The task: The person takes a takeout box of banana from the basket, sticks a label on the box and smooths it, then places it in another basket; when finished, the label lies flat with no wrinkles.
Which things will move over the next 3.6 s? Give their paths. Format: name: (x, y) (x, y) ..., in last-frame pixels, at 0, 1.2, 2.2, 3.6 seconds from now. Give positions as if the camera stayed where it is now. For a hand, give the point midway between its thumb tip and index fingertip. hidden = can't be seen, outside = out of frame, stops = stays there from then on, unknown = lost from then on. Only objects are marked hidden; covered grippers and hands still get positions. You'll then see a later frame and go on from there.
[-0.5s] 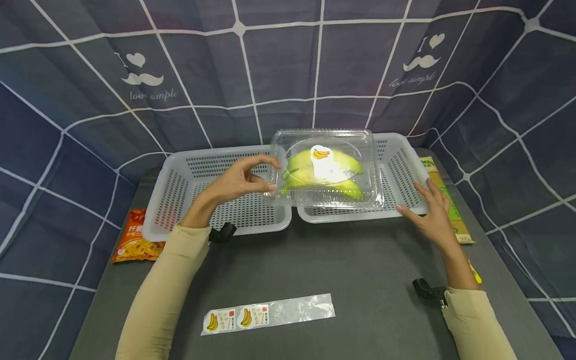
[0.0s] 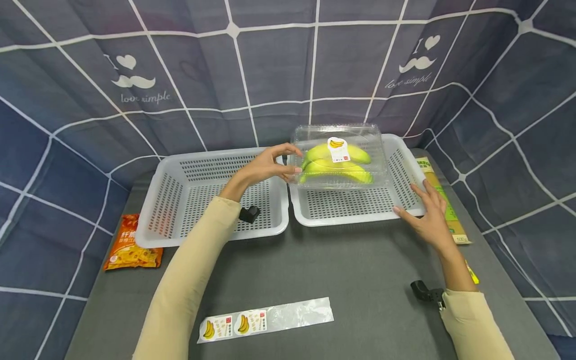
clear labeled plastic box of bananas: (337, 160) (350, 176) stops
left hand: (299, 163) (326, 177) (322, 187) (290, 212)

